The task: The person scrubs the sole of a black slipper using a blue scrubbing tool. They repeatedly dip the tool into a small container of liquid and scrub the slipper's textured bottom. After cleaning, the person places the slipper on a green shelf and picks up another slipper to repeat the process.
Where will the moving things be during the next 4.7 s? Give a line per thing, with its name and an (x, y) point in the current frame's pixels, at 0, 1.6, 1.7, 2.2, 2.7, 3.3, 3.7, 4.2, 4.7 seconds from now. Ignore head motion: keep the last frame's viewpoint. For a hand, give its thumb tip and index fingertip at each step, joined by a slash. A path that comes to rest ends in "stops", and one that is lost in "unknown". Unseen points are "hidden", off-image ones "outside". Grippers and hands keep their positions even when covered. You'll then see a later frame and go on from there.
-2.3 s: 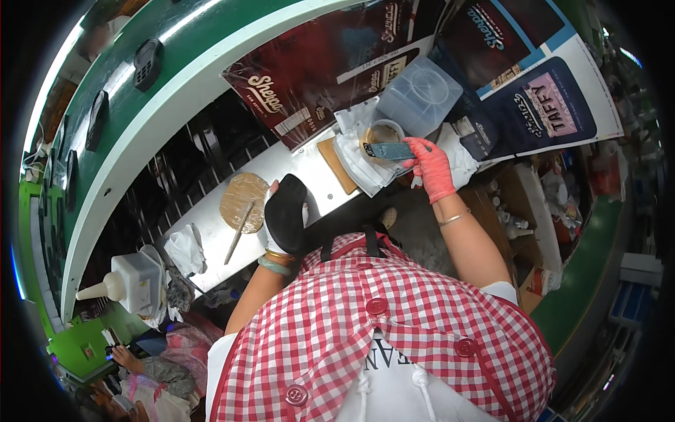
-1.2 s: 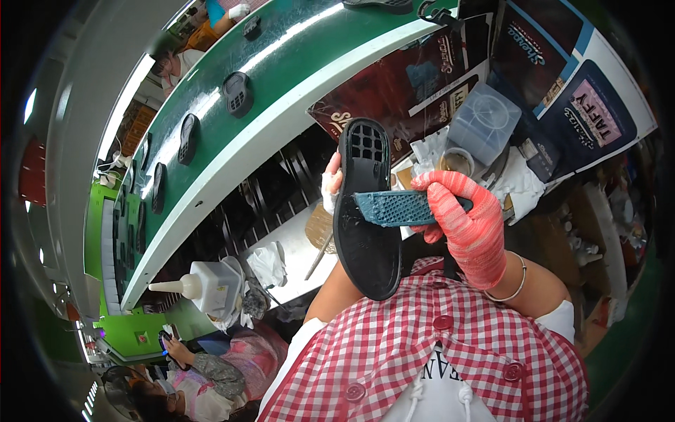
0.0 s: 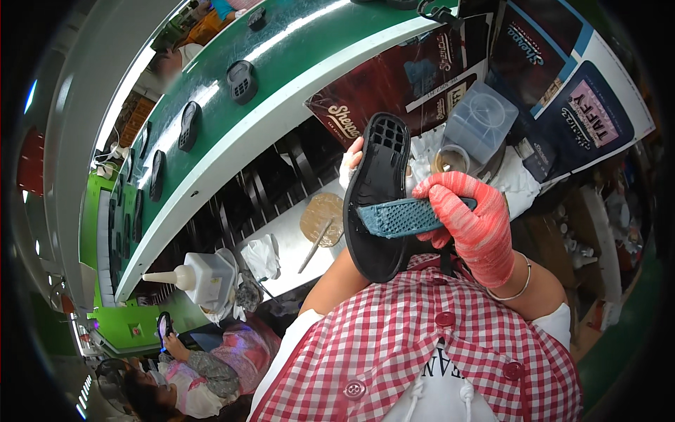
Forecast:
blue scrubbing brush: (406, 216) (390, 219) (405, 219) (421, 158) (413, 169) (411, 198) (494, 152) (544, 146) (531, 166)
black slipper sole: (378, 197) (407, 232) (413, 231) (384, 188) (391, 201) (389, 195) (385, 158) (357, 22) (343, 15)
black slipper sole: (242, 81) (242, 81) (242, 81) (242, 81) (242, 81) (242, 81) (242, 81) (242, 81) (256, 50)
left hand: (350, 150)/(376, 138) (441, 269)/(442, 214) (439, 271)/(447, 217) (358, 203)/(390, 200) (339, 213)/(396, 219) (346, 208)/(392, 207) (339, 170)/(391, 167) (331, 37)/(381, 36) (279, 57)/(259, 63)
right hand: (435, 189)/(420, 194) (400, 190)/(393, 197) (414, 185)/(409, 196) (458, 146)/(445, 142) (440, 151)/(429, 152) (427, 176)/(418, 182) (536, 147)/(520, 142) (586, 156)/(572, 147) (568, 168)/(553, 162)

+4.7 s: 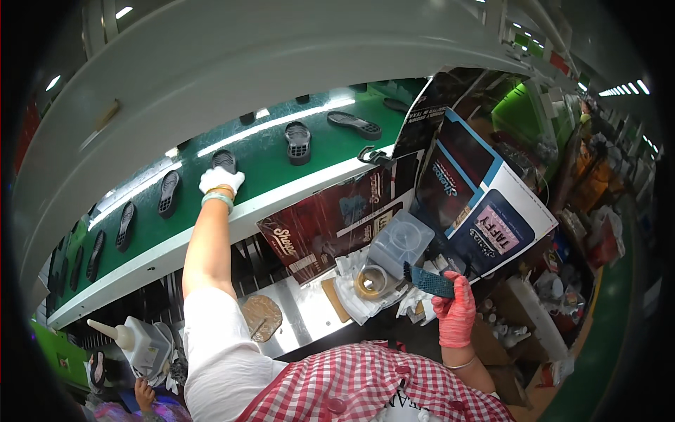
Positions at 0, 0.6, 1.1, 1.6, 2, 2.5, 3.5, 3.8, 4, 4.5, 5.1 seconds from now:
blue scrubbing brush: (430, 282) (384, 285) (376, 282) (350, 296) (319, 305) (318, 320) (306, 329) (296, 333) (293, 338) (314, 333) (376, 286)
black slipper sole: (224, 165) (240, 269) (289, 314) (293, 314) (302, 310) (304, 297) (313, 331) (320, 338) (319, 340) (327, 341) (276, 310)
left hand: (239, 171)/(222, 170) (255, 312)/(246, 269) (278, 328)/(291, 312) (268, 316)/(292, 309) (260, 312)/(299, 303) (264, 300)/(300, 288) (291, 292)/(330, 300) (308, 308)/(328, 317) (310, 315)/(329, 322) (305, 304)/(335, 327) (289, 328)/(291, 303)
right hand: (463, 279)/(451, 276) (398, 282)/(396, 280) (384, 277)/(385, 276) (373, 284)/(363, 286) (337, 291)/(329, 291) (332, 306)/(325, 307) (304, 309)/(306, 314) (289, 321)/(293, 322) (287, 327)/(290, 326) (323, 318)/(320, 320) (393, 273)/(390, 275)

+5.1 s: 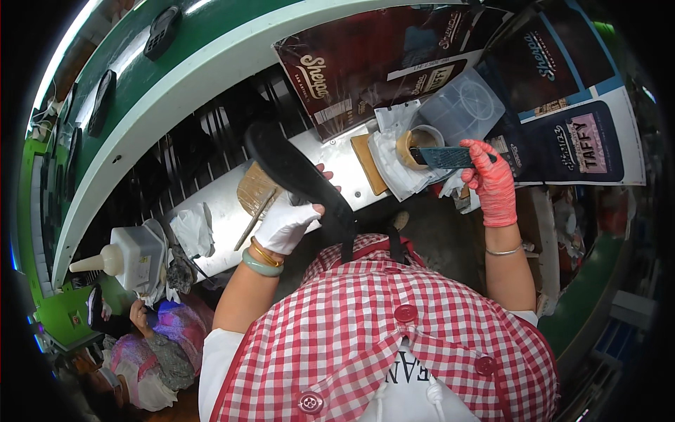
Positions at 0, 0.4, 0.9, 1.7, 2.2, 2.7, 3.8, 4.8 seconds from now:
blue scrubbing brush: (445, 157) (449, 160) (441, 156) (405, 164) (365, 206) (395, 179) (378, 236) (372, 212)
black slipper sole: (301, 179) (319, 201) (321, 207) (312, 186) (313, 183) (325, 190) (335, 182) (370, 219)
left hand: (323, 209)/(322, 168) (338, 202)/(319, 173) (338, 208)/(319, 184) (323, 159)/(308, 135) (283, 134)/(296, 112) (287, 152)/(301, 118) (319, 139)/(340, 116) (413, 257)/(417, 205)
right hand: (474, 145)/(464, 146) (471, 152)/(464, 151) (457, 153)/(453, 150) (447, 151)/(429, 150) (415, 183)/(388, 175) (441, 164)/(417, 158) (416, 204)/(394, 207) (395, 176)/(377, 183)

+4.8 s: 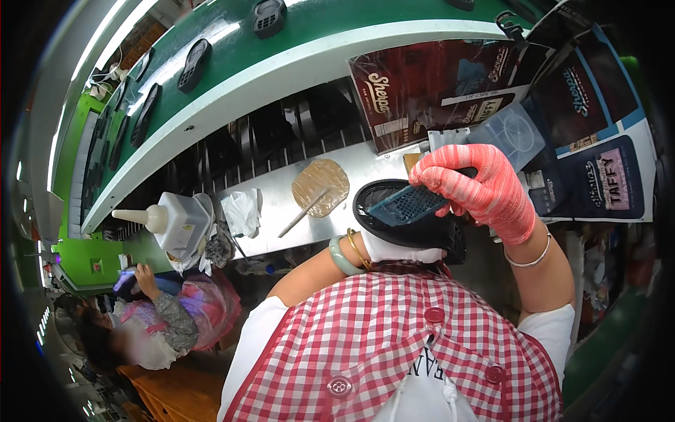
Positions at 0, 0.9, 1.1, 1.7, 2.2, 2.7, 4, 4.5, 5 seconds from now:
blue scrubbing brush: (411, 203) (450, 163) (437, 160) (426, 174) (417, 193) (417, 218) (399, 253) (419, 237) (469, 178)
black slipper sole: (409, 218) (390, 177) (390, 185) (392, 190) (393, 178) (400, 176) (393, 251) (398, 250) (406, 202)
left hand: (441, 258)/(451, 212) (366, 189)/(396, 188) (361, 199)/(395, 203) (356, 201)/(392, 214) (347, 181)/(394, 197) (358, 175)/(402, 181) (396, 207)/(423, 217) (399, 206)/(421, 211) (360, 182)/(410, 206)
right hand: (433, 175)/(419, 181) (494, 148)/(474, 148) (475, 150)/(457, 148) (454, 155)/(439, 160) (445, 171)/(431, 179) (442, 196)/(428, 202) (399, 235)/(398, 230) (410, 257)/(410, 244) (506, 179)/(498, 170)

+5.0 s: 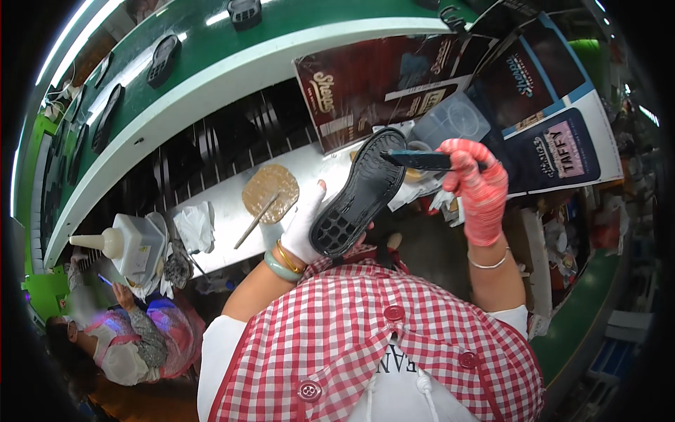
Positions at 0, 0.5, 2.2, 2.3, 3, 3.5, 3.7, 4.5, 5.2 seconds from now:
blue scrubbing brush: (420, 159) (397, 187) (431, 168) (428, 167) (423, 165) (397, 181) (387, 189) (409, 225) (420, 242)
black slipper sole: (360, 193) (351, 180) outside outside hidden hidden hidden hidden hidden
black slipper sole: (245, 9) (245, 9) (302, 190) (304, 199) (336, 202) (332, 197) (345, 195) (374, 185) (399, 205)
left hand: (312, 179)/(363, 198) (312, 177)/(356, 185) (301, 223)/(298, 198) (312, 234)/(312, 211) (322, 208)/(330, 190) (289, 199)/(329, 189) (293, 197)/(339, 185) (325, 187)/(370, 171) (350, 186)/(399, 186)
right hand: (456, 156)/(448, 149) (432, 202)/(428, 187) (444, 166)/(440, 162) (440, 165)/(438, 161) (435, 160)/(432, 160) (429, 164)/(417, 164) (418, 171)/(405, 169) (432, 209)/(420, 206) (439, 226)/(425, 223)

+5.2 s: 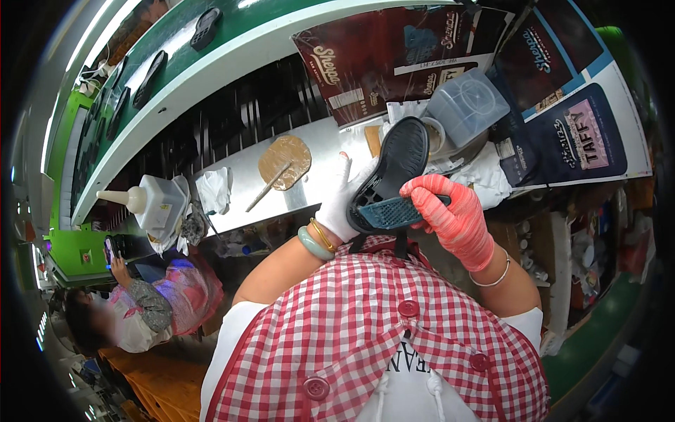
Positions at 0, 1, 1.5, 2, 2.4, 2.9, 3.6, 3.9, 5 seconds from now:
blue scrubbing brush: (394, 212) (355, 203) (383, 205) (448, 145) (435, 146) (434, 147) (355, 169) (366, 166) (384, 173)
black slipper sole: (390, 175) (383, 214) (377, 211) (350, 166) (315, 173) (325, 191) (322, 155) (330, 159) (342, 163)
left hand: (341, 152)/(395, 157) (374, 174)/(391, 191) (360, 159)/(389, 206) (323, 158)/(346, 152) (340, 189)/(329, 159) (339, 182)/(338, 168) (303, 103)/(325, 111) (297, 109)/(325, 107) (324, 113)/(346, 104)
right hand: (416, 196)/(405, 193) (357, 180)/(356, 184) (402, 182)/(396, 188) (475, 134)/(469, 135) (446, 140)/(446, 138) (455, 140)/(448, 142) (396, 148)/(375, 148) (407, 150)/(388, 147) (423, 149)/(405, 152)

